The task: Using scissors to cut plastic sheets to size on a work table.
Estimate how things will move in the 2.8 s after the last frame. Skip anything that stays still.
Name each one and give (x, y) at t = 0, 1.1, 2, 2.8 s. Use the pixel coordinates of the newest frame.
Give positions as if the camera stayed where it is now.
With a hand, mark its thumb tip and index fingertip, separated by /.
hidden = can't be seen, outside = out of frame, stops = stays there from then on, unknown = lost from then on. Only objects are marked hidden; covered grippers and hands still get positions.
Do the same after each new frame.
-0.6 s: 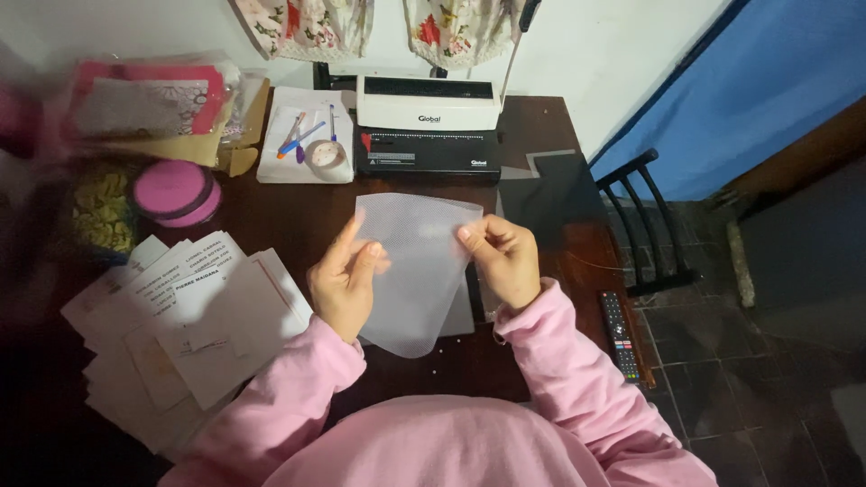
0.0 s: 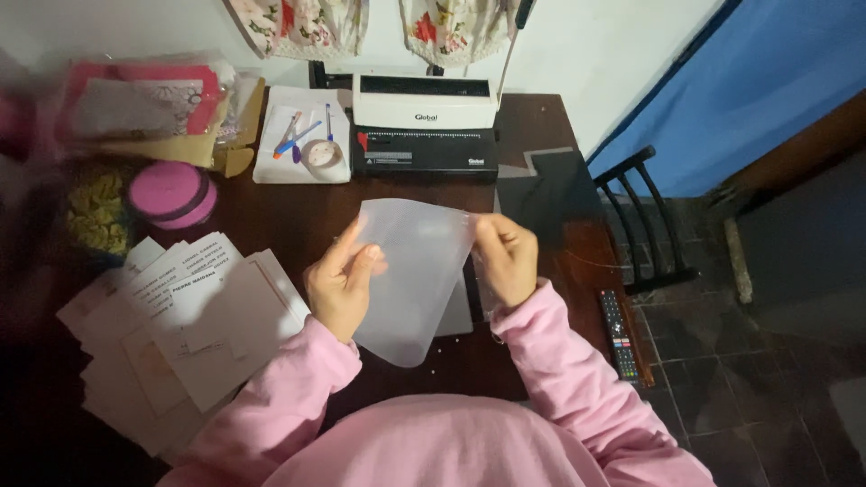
translucent plastic sheet: (410, 275) (398, 259) (380, 238) (357, 208)
left hand: (375, 250)/(361, 216) (358, 232)/(344, 202) (339, 219)/(322, 190) (309, 196)/(286, 167)
right hand: (480, 219)/(464, 236) (434, 265)/(429, 267) (425, 286)/(432, 293) (436, 287)/(437, 291)

